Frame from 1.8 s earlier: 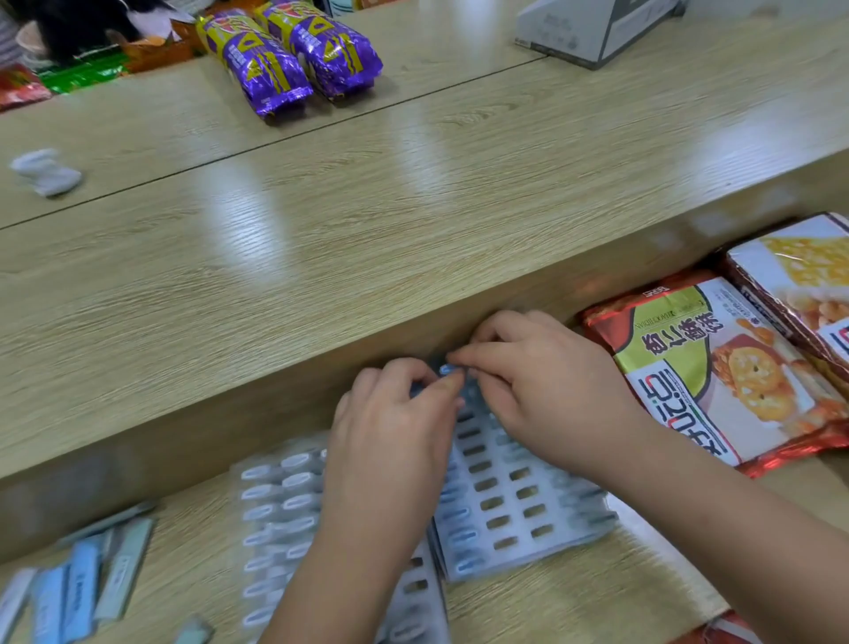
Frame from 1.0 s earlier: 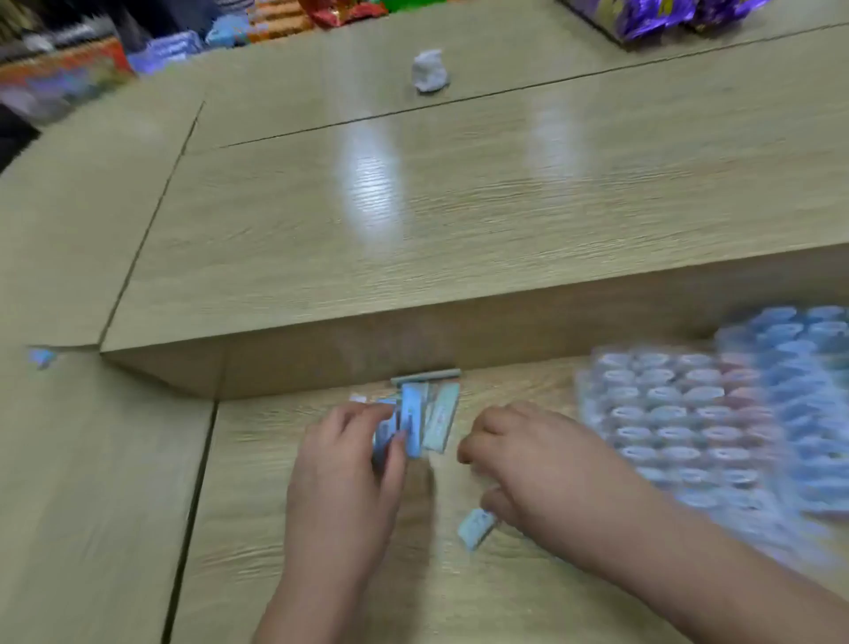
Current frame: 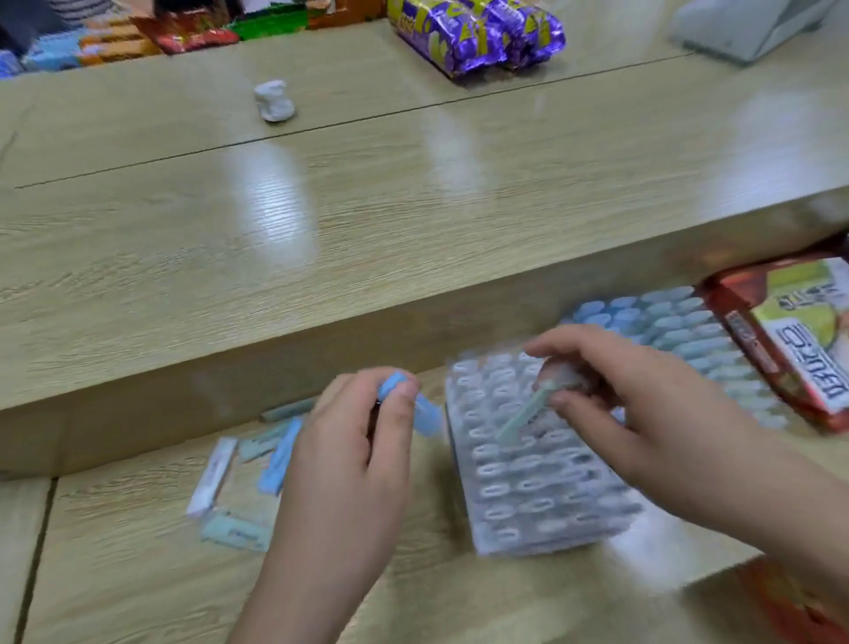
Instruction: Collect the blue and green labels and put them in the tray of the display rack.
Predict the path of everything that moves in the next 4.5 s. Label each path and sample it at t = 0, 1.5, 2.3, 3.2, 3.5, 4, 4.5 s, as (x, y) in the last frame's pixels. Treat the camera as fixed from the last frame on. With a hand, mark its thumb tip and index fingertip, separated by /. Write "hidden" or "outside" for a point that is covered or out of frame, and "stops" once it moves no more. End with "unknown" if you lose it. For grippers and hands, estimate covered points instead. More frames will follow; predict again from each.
blue label: (413, 404) (636, 314) (635, 324) (686, 310) (674, 310) (642, 324) (639, 323)
green label: (533, 408) (692, 371) (696, 367) (726, 370) (726, 370) hidden hidden
left hand: (405, 376)/(429, 386) (653, 322)/(647, 293) (636, 331)/(628, 326) (642, 312)/(662, 302) (618, 319)/(639, 302) (619, 341)/(616, 322) (619, 341)/(620, 324)
right hand: (547, 400)/(521, 368) (716, 380)/(708, 380) (714, 389)/(707, 377) (716, 318)/(710, 287) (695, 305)/(696, 296) (669, 315)/(661, 309) (684, 317)/(664, 319)

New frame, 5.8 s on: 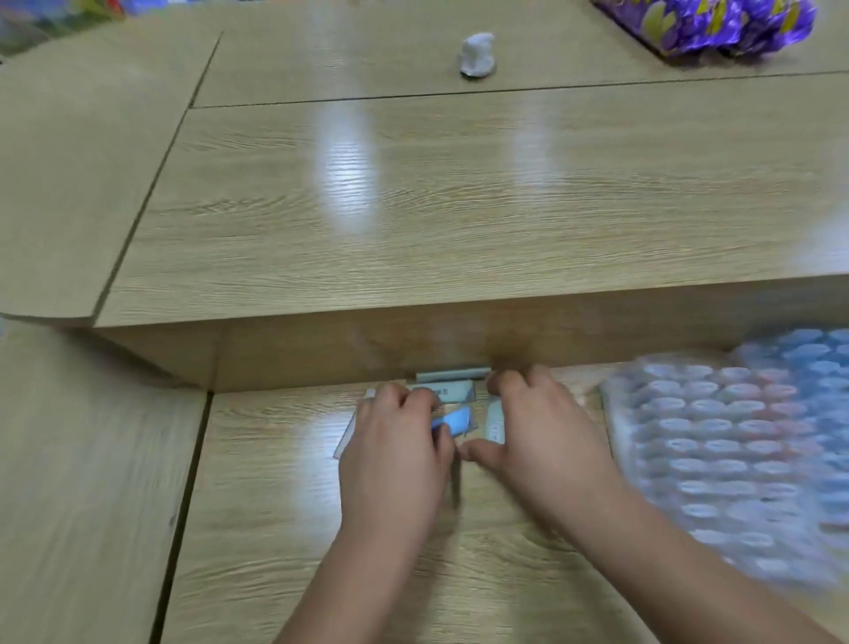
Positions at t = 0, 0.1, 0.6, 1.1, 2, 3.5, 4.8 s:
blue label: (450, 422) (455, 421) (522, 414) outside outside outside outside
green label: (495, 421) (502, 428) (622, 467) outside outside hidden hidden
green label: (452, 374) (452, 374) (452, 374) (452, 374) (452, 374) (452, 374) (504, 406)
green label: (443, 392) (443, 392) (443, 392) (443, 392) (443, 392) (443, 392) (465, 451)
left hand: (449, 418)/(440, 399) (458, 419)/(452, 402) (535, 419)/(543, 386) outside outside (826, 382)/outside (466, 459)/(470, 434)
right hand: (455, 443)/(487, 387) (469, 444)/(487, 385) (601, 429)/(598, 407) outside outside outside (526, 406)/(527, 400)

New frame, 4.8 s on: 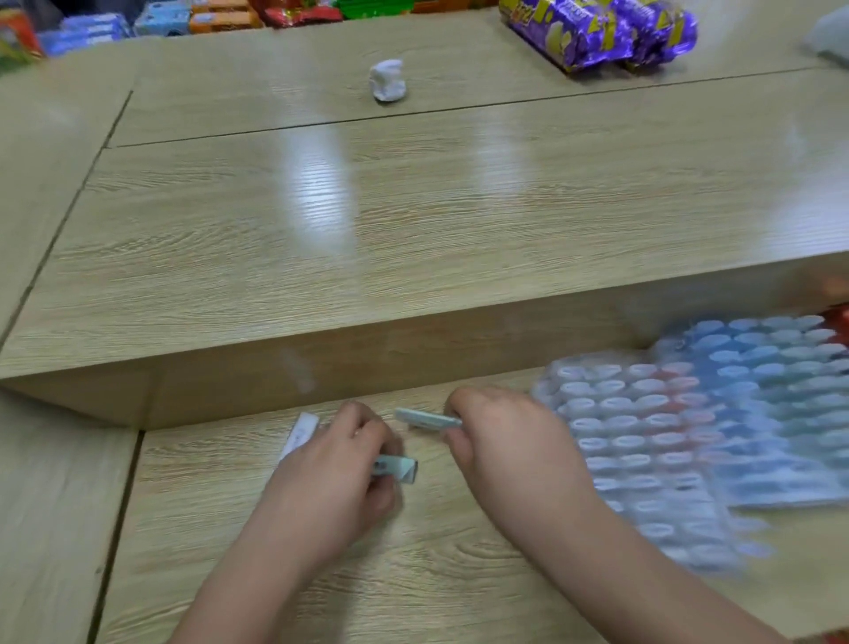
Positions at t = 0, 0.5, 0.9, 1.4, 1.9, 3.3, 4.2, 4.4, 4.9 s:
green label: (428, 420) (824, 360) outside outside outside hidden hidden hidden hidden
green label: (393, 467) (615, 376) outside outside outside hidden hidden hidden hidden
green label: (304, 511) (304, 511) (304, 511) (304, 511) (304, 511) (304, 511) (377, 507) (470, 473) outside
white label: (299, 436) (299, 436) (299, 436) (299, 436) (299, 436) (299, 436) (318, 442) (400, 440) (698, 438)
left hand: (397, 475)/(401, 450) (620, 394)/(628, 393) outside outside outside (498, 465)/(487, 440) (311, 451)/(308, 446) (395, 449)/(394, 438) (719, 451)/(722, 438)
right hand: (446, 419)/(449, 412) outside outside outside outside (550, 474)/(523, 458) (363, 520)/(363, 511) (471, 517)/(447, 500) outside

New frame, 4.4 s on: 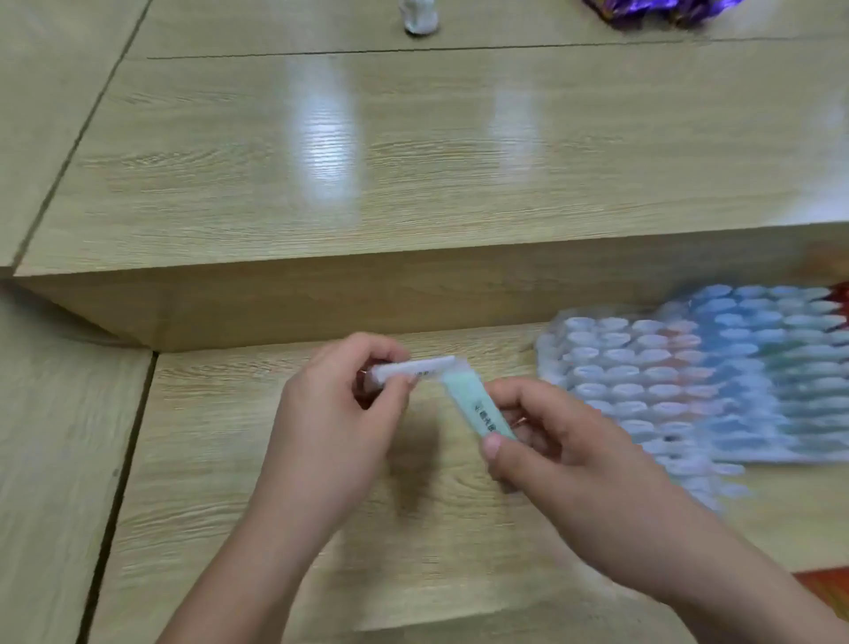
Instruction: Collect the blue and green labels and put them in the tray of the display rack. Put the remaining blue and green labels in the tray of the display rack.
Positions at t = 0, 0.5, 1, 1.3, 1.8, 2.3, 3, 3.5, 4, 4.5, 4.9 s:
green label: (478, 405) outside outside (827, 405) (789, 420) (778, 430) hidden hidden hidden hidden hidden
white label: (413, 369) (708, 378) (745, 431) (721, 424) hidden hidden hidden hidden hidden hidden hidden
left hand: (408, 376)/(409, 365) (721, 389)/(727, 376) (765, 447)/(764, 426) (718, 448)/(753, 431) (768, 456)/(736, 459) (754, 450)/(736, 442) (754, 502)/(713, 432) unknown
right hand: (479, 437)/(459, 416) outside outside outside outside/(810, 396) (843, 440)/(810, 423) outside/(831, 434) outside unknown

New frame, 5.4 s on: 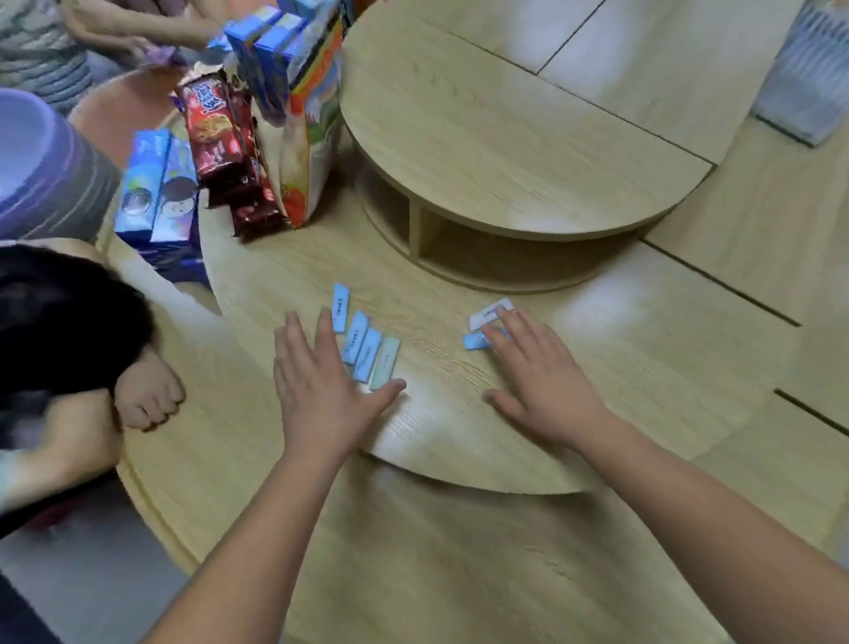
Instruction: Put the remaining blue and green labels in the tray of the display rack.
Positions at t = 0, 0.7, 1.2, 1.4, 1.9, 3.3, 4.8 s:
blue label: (341, 307) (408, 327) (420, 338) (448, 342) (539, 369) outside (808, 159)
blue label: (479, 340) (471, 341) (464, 342) (485, 332) (585, 358) outside (824, 140)
white label: (491, 315) (469, 330) (475, 337) (484, 323) (588, 342) outside (811, 137)
blue label: (354, 337) (403, 340) (408, 355) (434, 361) (496, 367) outside (773, 185)
blue label: (367, 356) (400, 351) (408, 359) (434, 365) hidden hidden hidden
left hand: (403, 378)/(319, 311) (412, 349)/(393, 310) (405, 359)/(404, 337) (438, 357)/(432, 341) (493, 376)/(498, 349) outside (796, 173)/(779, 165)
right hand: (487, 394)/(492, 331) (472, 337)/(482, 330) (469, 338)/(474, 340) (470, 324)/(471, 321) (561, 349)/(562, 348) outside (826, 144)/(800, 137)

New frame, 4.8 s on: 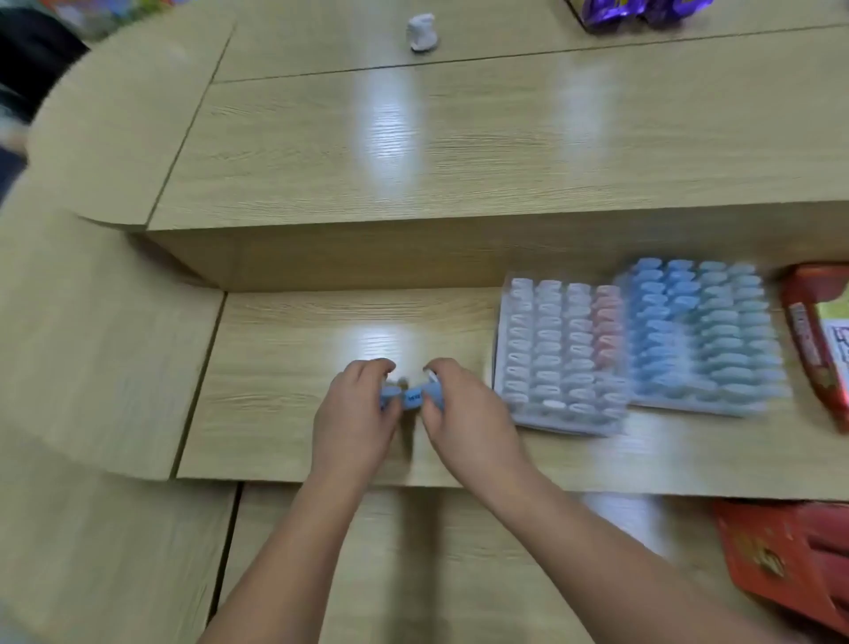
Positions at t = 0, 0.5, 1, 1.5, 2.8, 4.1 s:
blue label: (415, 397) (403, 356) stops
blue label: (434, 392) (413, 358) (431, 371) stops
white label: (431, 376) (431, 350) (430, 323) (542, 302) (620, 356) hidden
blue label: (390, 392) (365, 365) (344, 347) (378, 308) (590, 328) (694, 300)
green label: hidden (367, 346) (370, 377) stops
left hand: (397, 398)/(392, 371) (386, 360)/(357, 333) (346, 353)/(343, 334) (378, 314)/(386, 314) (579, 319)/(585, 303) (653, 326)/(653, 316)
right hand: (427, 396)/(426, 365) (398, 359)/(423, 319) (437, 321)/(417, 284) (547, 281)/(540, 258) (630, 353)/(633, 348) (709, 300)/(709, 288)

